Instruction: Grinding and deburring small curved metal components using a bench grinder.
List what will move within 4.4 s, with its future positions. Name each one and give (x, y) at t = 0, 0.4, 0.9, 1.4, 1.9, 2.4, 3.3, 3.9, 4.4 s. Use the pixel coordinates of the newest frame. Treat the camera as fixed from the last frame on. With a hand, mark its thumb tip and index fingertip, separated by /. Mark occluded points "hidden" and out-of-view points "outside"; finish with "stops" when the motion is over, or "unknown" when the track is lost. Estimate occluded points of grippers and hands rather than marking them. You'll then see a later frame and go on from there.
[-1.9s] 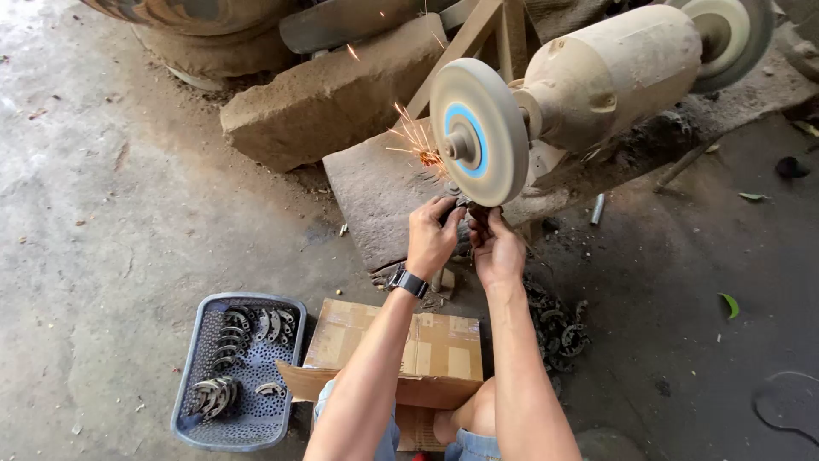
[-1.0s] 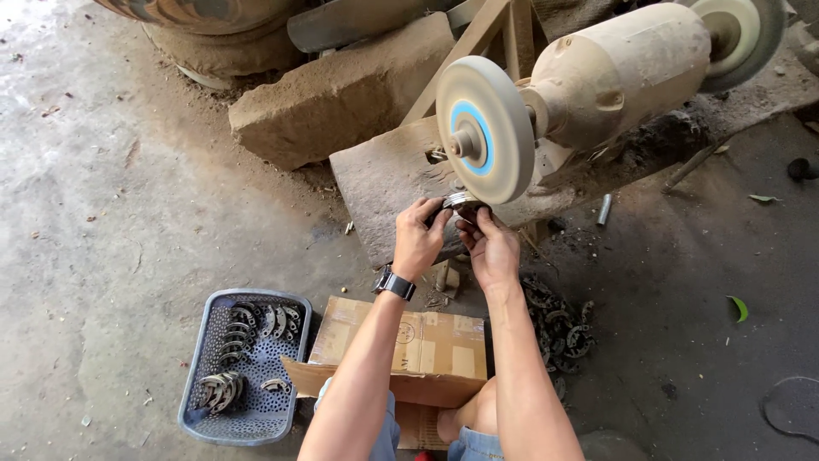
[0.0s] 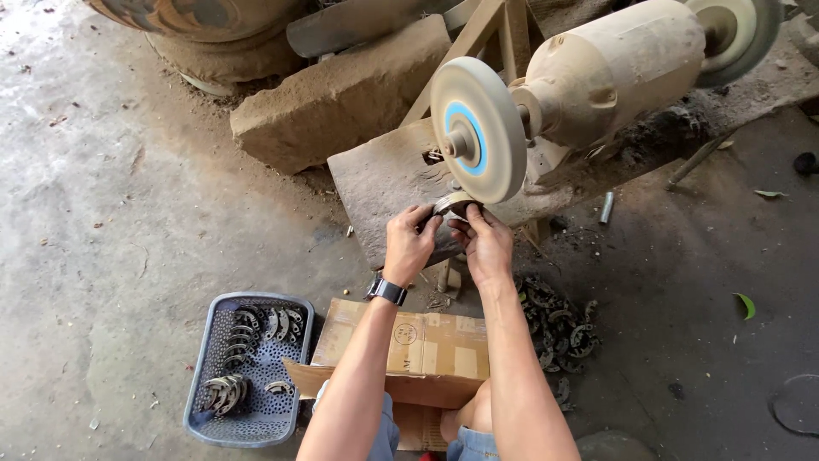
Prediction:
curved metal brake shoe: (453, 202) (449, 203) (455, 205) (446, 203) (474, 208) (472, 206) (451, 207) (465, 204) (448, 207)
left hand: (439, 218)/(434, 204) (440, 213)/(435, 201) (444, 216)/(439, 205) (427, 217)/(424, 203) (457, 212)/(455, 209) (456, 211)/(451, 210) (431, 223)/(432, 208) (446, 211)/(449, 197) (426, 223)/(428, 205)
right hand: (473, 206)/(463, 203) (473, 204)/(467, 196) (478, 205)/(472, 198) (463, 210)/(457, 202) (492, 213)/(481, 211) (489, 206)/(479, 204) (469, 210)/(460, 204) (485, 210)/(479, 204) (468, 209)/(461, 203)

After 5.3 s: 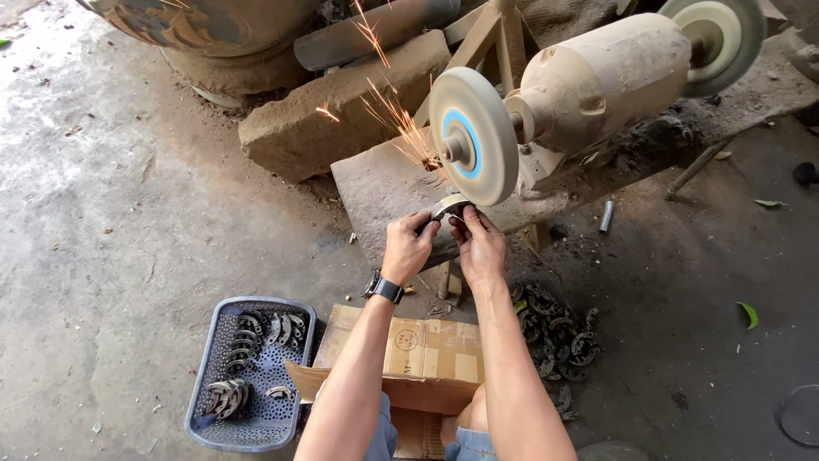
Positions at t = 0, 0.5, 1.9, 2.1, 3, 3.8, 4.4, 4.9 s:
curved metal brake shoe: (450, 205) (446, 202) (445, 201) (445, 208) (484, 210) (451, 224) (229, 346) (278, 373)
left hand: (436, 223)/(432, 214) (429, 222)/(427, 213) (426, 220)/(425, 210) (425, 223)/(423, 210) (472, 213)/(470, 211) (436, 246)/(434, 234) (239, 373)/(233, 357) (277, 377)/(276, 377)
right hand: (471, 210)/(465, 207) (464, 208)/(458, 204) (461, 209)/(455, 205) (462, 217)/(457, 209) (509, 209)/(499, 204) (467, 219)/(459, 217) (224, 367)/(225, 356) (189, 372)/(193, 361)

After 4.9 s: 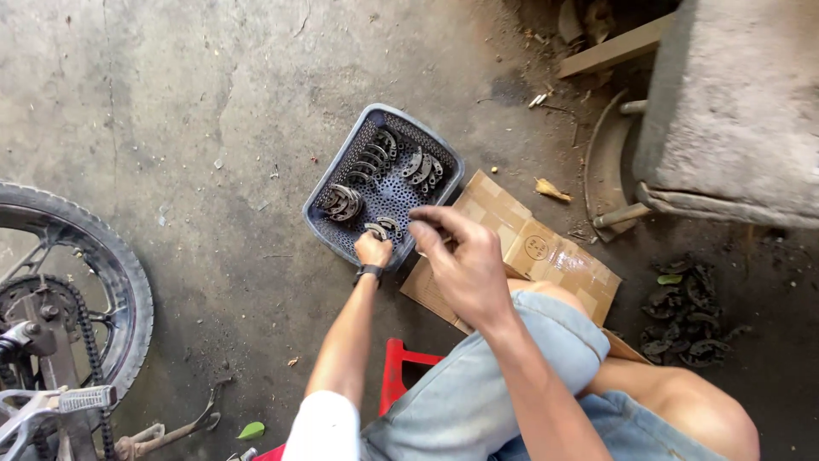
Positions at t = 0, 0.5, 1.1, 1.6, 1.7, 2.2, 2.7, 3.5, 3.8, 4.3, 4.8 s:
curved metal brake shoe: (376, 232) (388, 232) hidden hidden hidden hidden hidden (441, 298) stops
curved metal brake shoe: hidden hidden hidden hidden hidden hidden (659, 309) outside outside outside outside
left hand: (383, 239)/(380, 238) (398, 245)/(390, 243) (444, 232)/(435, 221) outside outside outside outside outside outside outside outside
right hand: (415, 228)/(415, 213) (430, 231)/(426, 217) (534, 271)/(530, 255) outside outside (759, 348)/(758, 345) (657, 299)/(646, 303) outside outside outside outside

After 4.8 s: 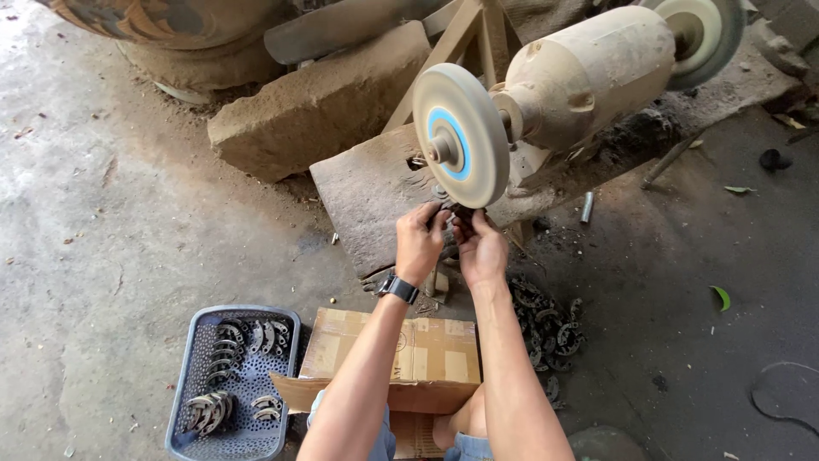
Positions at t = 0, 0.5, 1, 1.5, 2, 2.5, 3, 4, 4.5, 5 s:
curved metal brake shoe: (459, 211) (468, 214) (449, 210) (448, 210) (445, 211) (449, 209) (453, 215) (442, 210) (451, 221) (496, 262)
left hand: (445, 211)/(442, 206) (452, 209)/(449, 206) (436, 219)/(433, 217) (431, 222)/(430, 213) (435, 228)/(433, 220) (437, 228)/(434, 219) (444, 233)/(441, 225) (430, 230)/(427, 221) (437, 237)/(431, 237) (472, 278)/(475, 268)
right hand: (478, 210)/(469, 203) (484, 211)/(472, 205) (469, 209)/(462, 201) (467, 213)/(457, 207) (466, 208)/(458, 202) (467, 210)/(459, 205) (472, 212)/(467, 205) (457, 211)/(451, 204) (474, 222)/(469, 217) outside

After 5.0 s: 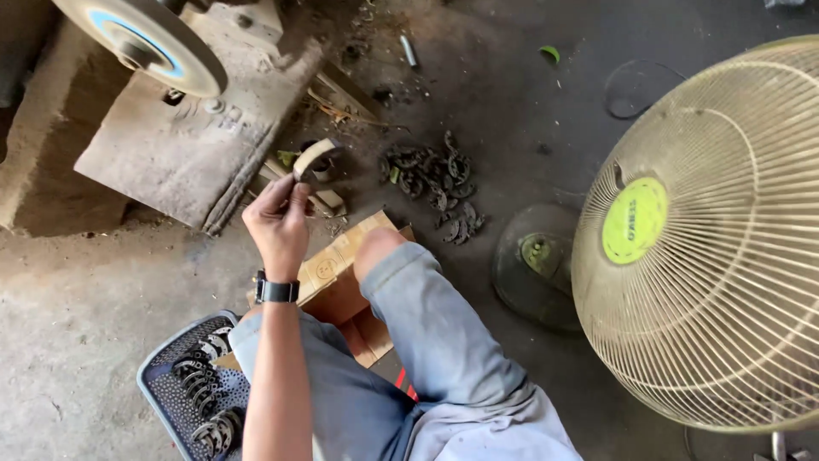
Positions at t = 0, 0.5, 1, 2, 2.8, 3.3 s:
curved metal brake shoe: (315, 156) (363, 158) (382, 181) (375, 182) (368, 180) (354, 173)
left hand: (304, 184)/(302, 174) (339, 175)/(337, 164) (360, 192)/(359, 180) (354, 193)/(353, 183) (348, 193)/(345, 182) (335, 191)/(333, 182)
right hand: (578, 426)/(537, 401) (465, 234)/(474, 233) (445, 243)/(481, 247) (450, 251)/(484, 251) (449, 213)/(471, 216) (419, 222)/(418, 217)

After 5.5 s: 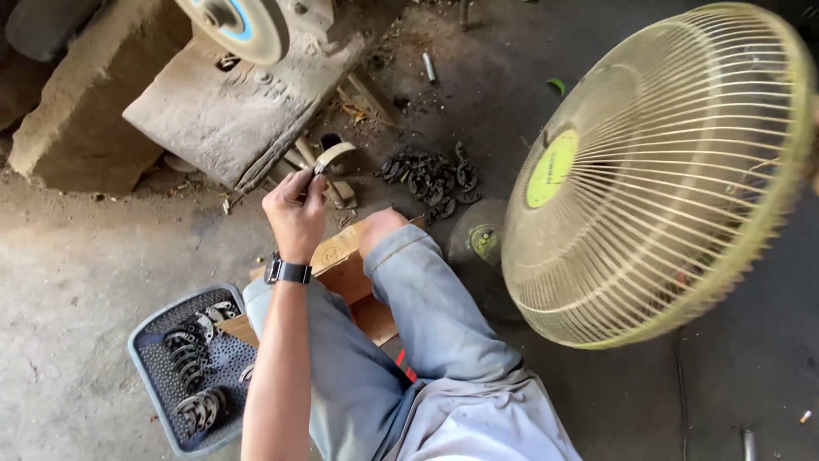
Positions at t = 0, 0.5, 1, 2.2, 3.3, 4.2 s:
curved metal brake shoe: (334, 155) (335, 154) (332, 164) (283, 134) (276, 131) (310, 132)
green pedestal fan: hidden hidden (624, 203) (544, 168) stops
left hand: (319, 178)/(317, 172) (321, 177)/(318, 170) (318, 183)/(315, 177) (279, 154)/(274, 150) (265, 146)/(258, 139) (290, 132)/(286, 129)

